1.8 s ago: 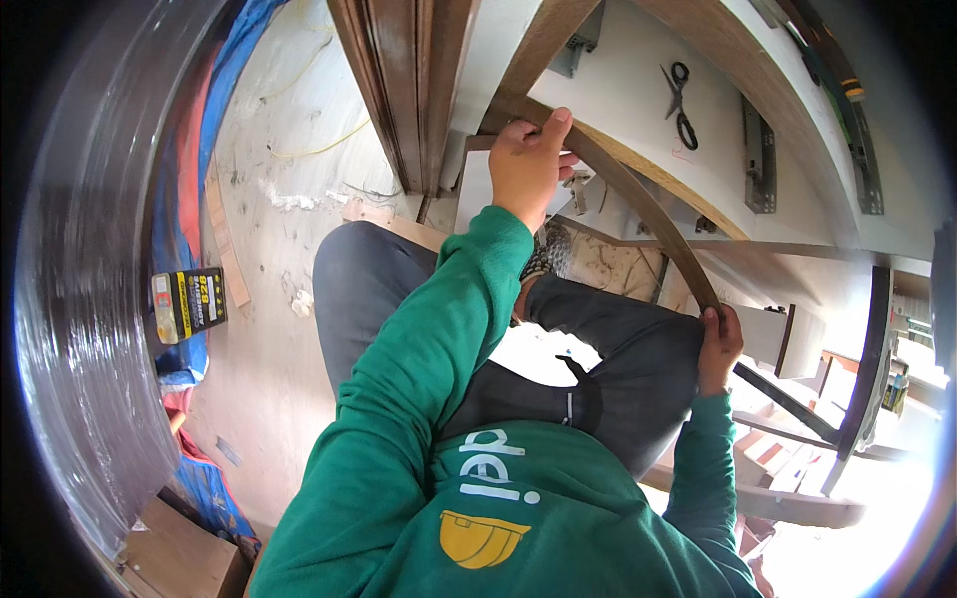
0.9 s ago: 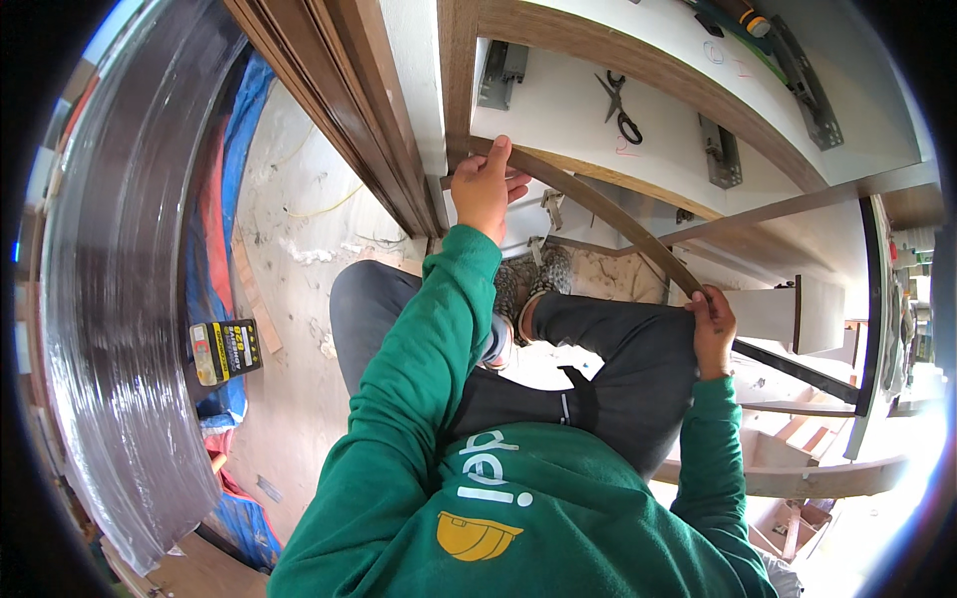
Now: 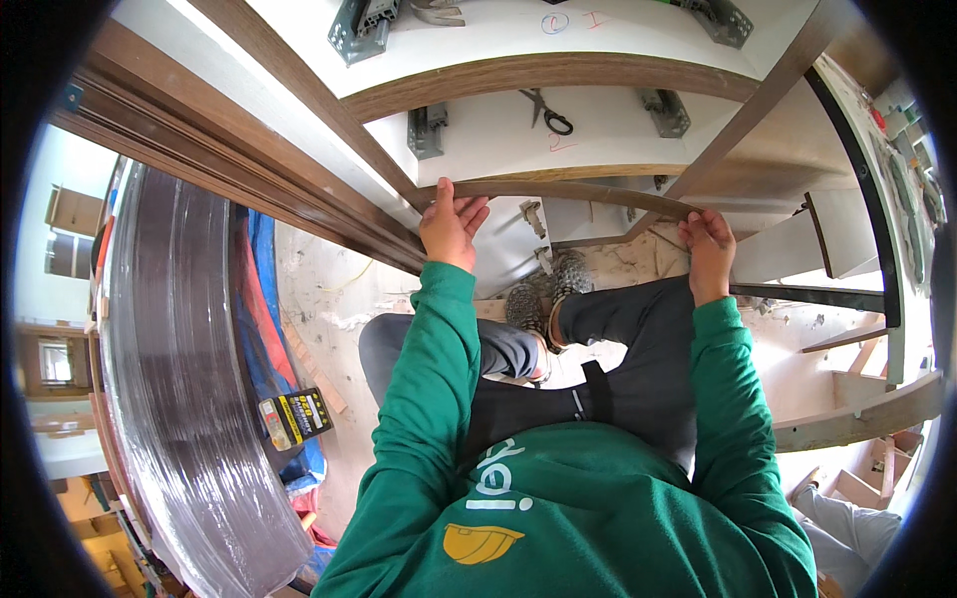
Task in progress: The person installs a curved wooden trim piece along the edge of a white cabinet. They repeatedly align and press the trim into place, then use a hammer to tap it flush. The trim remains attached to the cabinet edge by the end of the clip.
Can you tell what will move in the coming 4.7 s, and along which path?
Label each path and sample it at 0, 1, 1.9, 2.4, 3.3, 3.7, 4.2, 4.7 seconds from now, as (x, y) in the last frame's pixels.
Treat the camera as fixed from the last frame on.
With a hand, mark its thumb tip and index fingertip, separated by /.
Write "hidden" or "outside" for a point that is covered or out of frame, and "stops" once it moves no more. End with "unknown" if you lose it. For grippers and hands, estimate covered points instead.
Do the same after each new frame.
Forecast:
brown wood-grain trim strip: (559, 190) (556, 183) (561, 182) (555, 180) (559, 174) (567, 174) (554, 174) (551, 172)
left hand: (443, 179)/(454, 190) (442, 179)/(449, 190) (439, 179)/(447, 187) (437, 179)/(441, 189) (428, 179)/(432, 189) (427, 178)/(426, 189) (423, 176)/(419, 192) (417, 176)/(425, 190)
right hand: (693, 215)/(694, 211) (689, 207)/(689, 204) (686, 204)/(687, 196) (683, 196)/(684, 189) (673, 180)/(675, 175) (671, 175)/(672, 176) (663, 163)/(655, 178) (657, 159)/(653, 176)

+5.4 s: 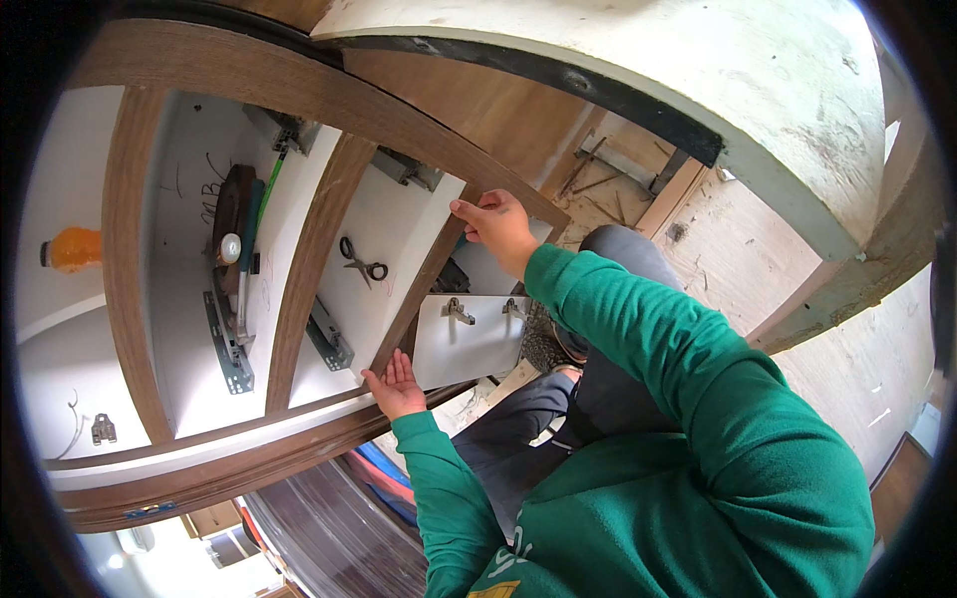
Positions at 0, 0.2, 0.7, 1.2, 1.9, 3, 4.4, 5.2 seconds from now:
brown wood-grain trim strip: (425, 280) (425, 280) (425, 278) (424, 277) (426, 284) (430, 370) (465, 311) (442, 299)
left hand: (358, 370)/(381, 362) (357, 371)/(381, 362) (357, 370)/(383, 361) (357, 370)/(384, 360) (359, 370)/(386, 361) (451, 370)/(387, 352) (461, 335)/(447, 306) (437, 326)/(425, 291)
right hand: (452, 204)/(476, 201) (453, 204)/(476, 203) (450, 204)/(476, 202) (452, 201)/(476, 200) (462, 207)/(484, 205) (468, 391)/(455, 368) (470, 229)/(499, 219) (457, 227)/(478, 205)

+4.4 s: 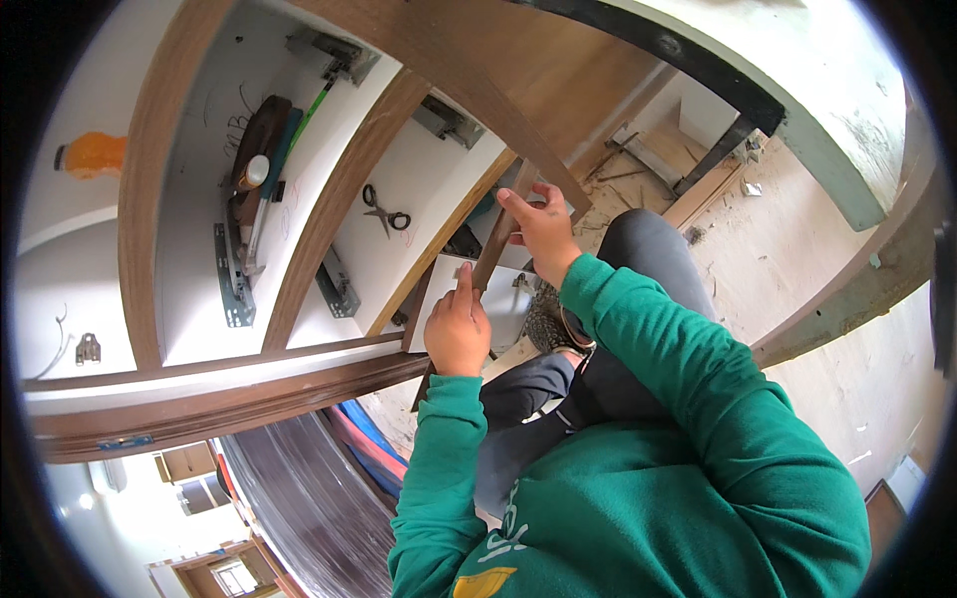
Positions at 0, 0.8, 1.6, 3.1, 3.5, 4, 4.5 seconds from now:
brown wood-grain trim strip: (483, 272) (461, 257) (460, 251) (467, 250) stops
left hand: (475, 296)/(466, 264) (451, 284)/(446, 246) (450, 281)/(446, 242) (459, 282)/(455, 243) stops
right hand: (502, 191)/(528, 188) (488, 188)/(510, 172) (474, 187)/(512, 169) (481, 187)/(505, 170) stops

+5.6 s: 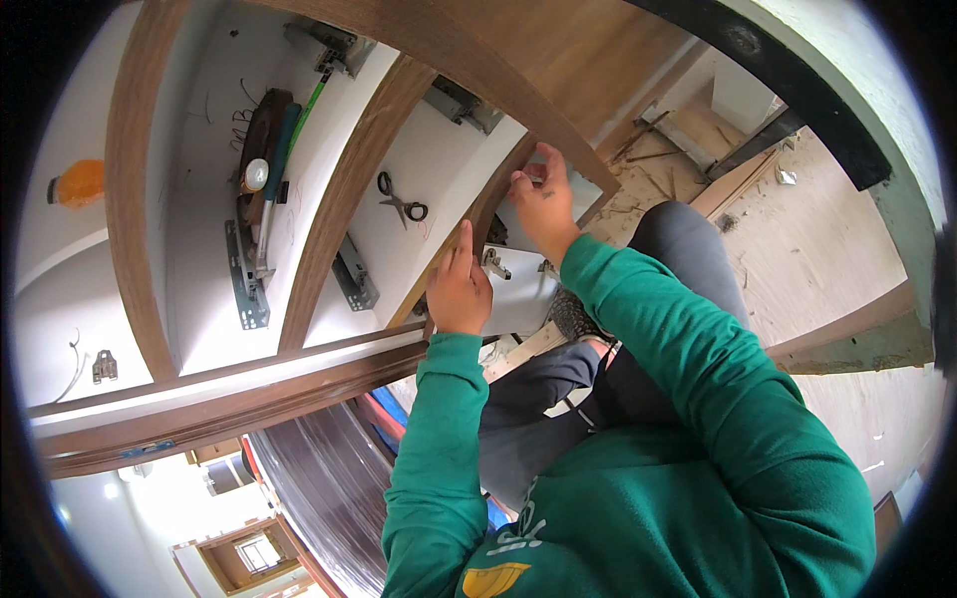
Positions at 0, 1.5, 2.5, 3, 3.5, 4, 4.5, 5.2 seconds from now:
brown wood-grain trim strip: (474, 235) (467, 234) (471, 231) (516, 258) (525, 264) (505, 298) (529, 316) (485, 331)
left hand: (472, 264)/(464, 220) (460, 251)/(455, 212) (464, 255)/(459, 215) (508, 285)/(504, 238) (510, 302)/(509, 256) (498, 337)/(487, 304) (517, 347)/(514, 318) (470, 351)/(458, 324)
right hand: (517, 174)/(537, 147) (514, 173)/(508, 179) (518, 171)/(513, 174) (534, 181)/(527, 185) (548, 152)/(550, 155) (545, 162)/(546, 145) (550, 161)/(544, 147) (516, 306)/(527, 293)

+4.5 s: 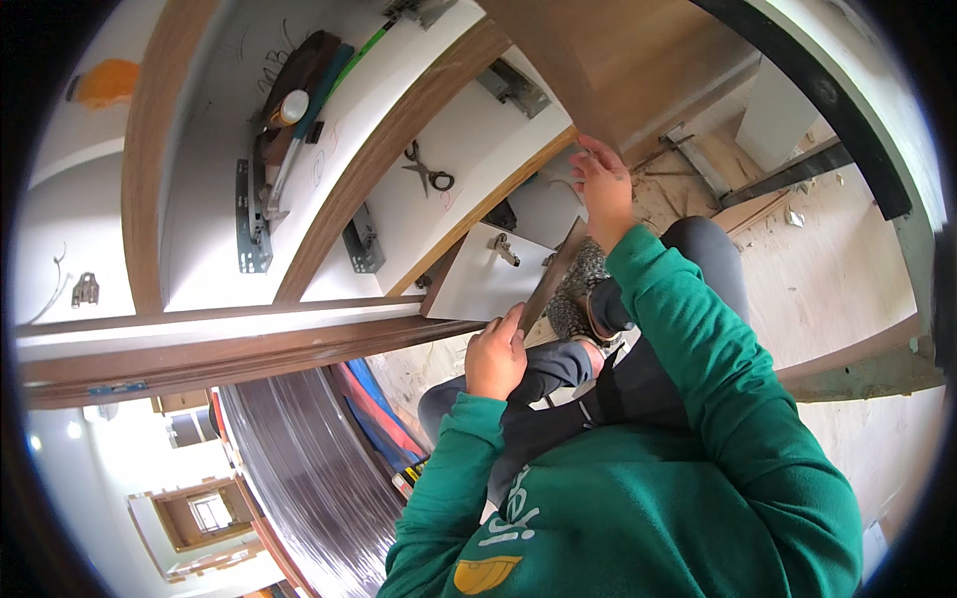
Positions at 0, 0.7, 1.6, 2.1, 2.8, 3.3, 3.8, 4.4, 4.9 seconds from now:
brown wood-grain trim strip: (535, 305) (492, 312) (471, 296) (474, 290) (482, 276) (500, 254) (502, 235) (498, 221) (494, 228)
left hand: (519, 334)/(520, 304) (473, 331)/(467, 300) (416, 324)/(430, 321) (417, 337)/(429, 325) (415, 333)/(423, 322) (412, 276)/(437, 268) (411, 272)/(431, 268) (417, 265)/(438, 259) (409, 270)/(433, 264)
right hand: (582, 157)/(577, 143) (526, 292)/(539, 281) (583, 283)/(589, 253) (621, 233)/(618, 205) (621, 211)/(615, 180) (635, 212)/(627, 201) (646, 194)/(650, 189) (647, 167)/(648, 159) (642, 170)/(644, 161)

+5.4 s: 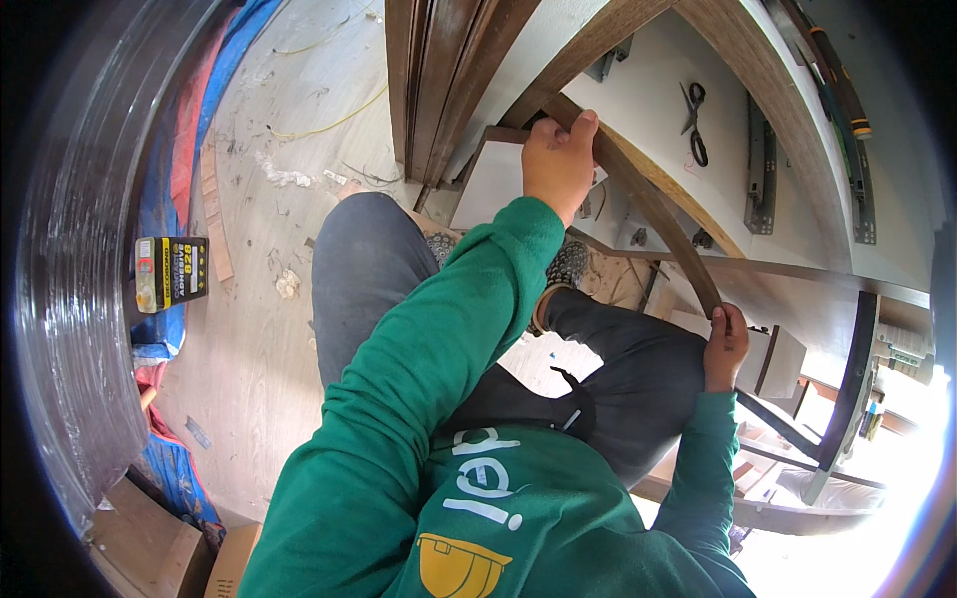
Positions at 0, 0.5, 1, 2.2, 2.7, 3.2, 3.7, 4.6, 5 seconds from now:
left hand: (591, 114)/(577, 134) (589, 112)/(574, 128) (580, 98)/(570, 121) (580, 98)/(568, 121) (579, 97)/(569, 123) (576, 95)/(565, 118) (570, 95)/(562, 115) (567, 92)/(559, 115) (566, 93)/(553, 117)

